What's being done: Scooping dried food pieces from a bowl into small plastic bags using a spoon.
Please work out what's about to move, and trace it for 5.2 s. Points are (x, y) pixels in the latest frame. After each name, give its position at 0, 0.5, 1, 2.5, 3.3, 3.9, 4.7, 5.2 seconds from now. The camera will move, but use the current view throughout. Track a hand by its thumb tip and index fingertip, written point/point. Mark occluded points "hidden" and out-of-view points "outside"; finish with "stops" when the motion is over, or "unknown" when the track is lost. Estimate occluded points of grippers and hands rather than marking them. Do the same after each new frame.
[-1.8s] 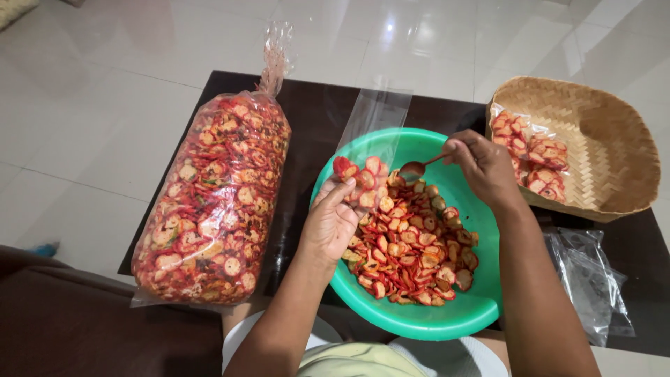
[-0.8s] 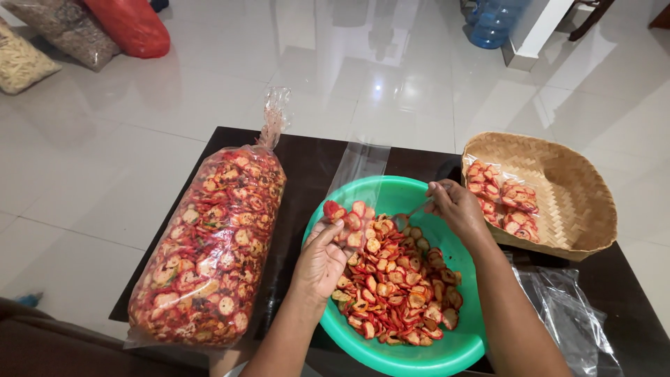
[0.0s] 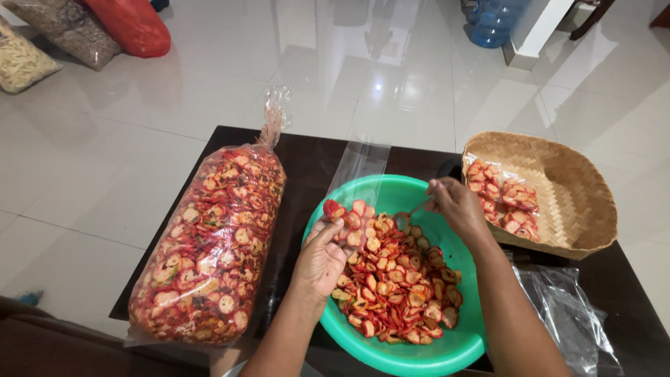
metal spoon: (416, 210) (437, 207) (432, 214) (436, 216) (429, 213) (430, 217) (437, 211) (479, 181)
small clear plastic bag of chips: (354, 198) (355, 196) (356, 195) (358, 196) (359, 196) (360, 196) (359, 197) (378, 208)
left hand: (343, 217)/(336, 218) (343, 218)/(336, 219) (344, 219)/(339, 217) (344, 221)/(338, 219) (343, 221)/(339, 217) (344, 221)/(341, 216) (342, 224)/(338, 218) (352, 234)/(352, 220)
right hand: (437, 184)/(431, 194) (454, 172)/(452, 186) (442, 181)/(442, 195) (453, 183)/(450, 197) (445, 183)/(443, 193) (442, 187)/(440, 199) (464, 177)/(453, 192) (539, 149)/(520, 161)

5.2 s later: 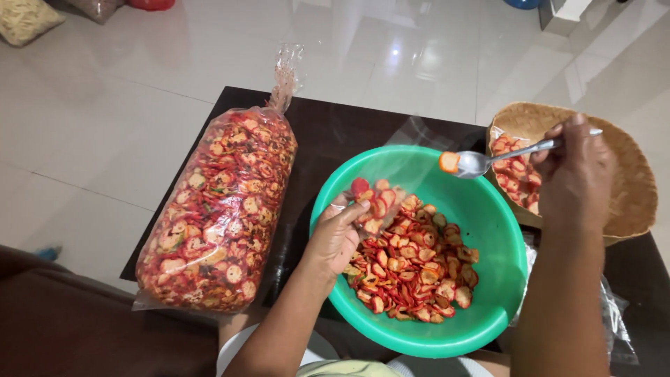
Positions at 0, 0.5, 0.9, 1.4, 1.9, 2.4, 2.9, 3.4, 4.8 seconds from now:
metal spoon: (507, 155) (472, 140) (438, 134) (454, 148) (422, 161) (407, 164) (410, 174) (407, 177) (474, 152)
small clear plastic bag of chips: (393, 180) (401, 180) (401, 181) (365, 163) (368, 150) (366, 151) (368, 150) (367, 152) (377, 152)
left hand: (364, 207)/(364, 192) (367, 209)/(370, 190) (368, 209)/(371, 192) (349, 185)/(343, 183) (354, 162)/(350, 160) (354, 162)/(350, 160) (355, 163)/(350, 160) (355, 164)/(350, 159) (359, 171)/(358, 158)
right hand: (582, 120)/(557, 134) (530, 92)/(512, 112) (488, 93)/(475, 106) (489, 101)/(478, 121) (437, 138)/(431, 140) (427, 144)/(419, 147) (425, 144)/(423, 154) (424, 145)/(422, 155) (519, 107)/(512, 117)

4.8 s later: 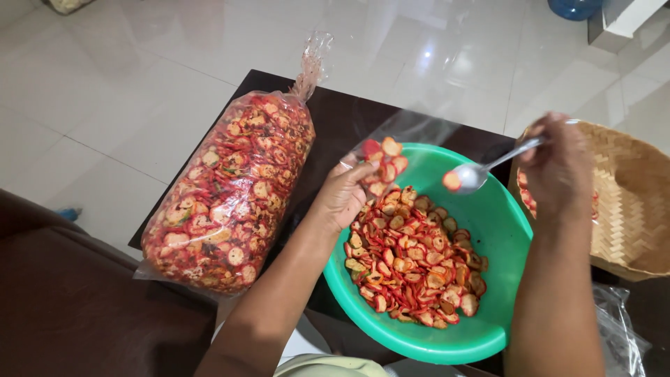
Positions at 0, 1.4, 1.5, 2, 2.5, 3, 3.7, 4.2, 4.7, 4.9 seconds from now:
metal spoon: (498, 160) (483, 129) (505, 122) (504, 142) (420, 172) (427, 168) (425, 172) (490, 145) (536, 136) (528, 137)
small clear plastic bag of chips: (395, 149) (404, 161) (404, 159) (395, 149) (393, 152) (395, 150) (394, 148) (394, 148) (412, 159) (413, 161)
left hand: (373, 166)/(373, 152) (379, 172)/(385, 163) (377, 170)/(381, 158) (372, 164)/(377, 153) (376, 160)/(373, 150) (376, 159)/(374, 149) (375, 158)/(372, 149) (371, 161)/(373, 150) (383, 170)/(386, 155) (385, 171)/(390, 157)
right hand: (555, 117)/(545, 127) (551, 108)/(539, 118) (590, 106)/(568, 117) (561, 112)/(548, 123) (443, 148)/(435, 154) (461, 138)/(453, 149) (450, 142)/(444, 155) (554, 119)/(532, 131) (623, 116)/(596, 129) (602, 112)/(584, 122)

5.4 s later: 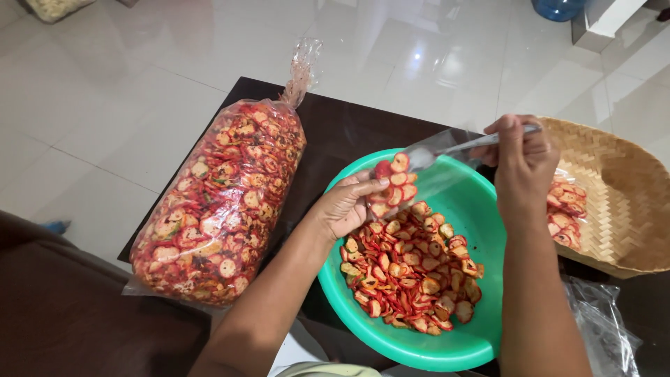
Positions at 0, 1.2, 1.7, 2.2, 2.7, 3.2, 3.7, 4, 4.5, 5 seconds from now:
metal spoon: (461, 147) (454, 172) (412, 203) (416, 217) (453, 185) (441, 180) (434, 186) (432, 188) stops
small clear plastic bag of chips: (414, 173) (382, 150) (378, 150) (377, 152) (381, 153) stops
left hand: (382, 183)/(390, 174) (369, 172)/(372, 151) (373, 168)/(373, 149) (372, 171)/(372, 148) (374, 173)/(374, 149) (374, 172)/(376, 150) (375, 172)/(374, 150) (374, 172)/(375, 150) (380, 171)/(373, 149) (380, 171)/(373, 149)
right hand: (507, 118)/(495, 131) (488, 142)/(482, 147) (436, 185)/(428, 190) (438, 191)/(431, 192) (469, 157)/(470, 164) (473, 154)/(465, 166) (453, 157)/(452, 167) (452, 161)/(450, 168) (448, 164)/(446, 170) (460, 158)/(454, 167)

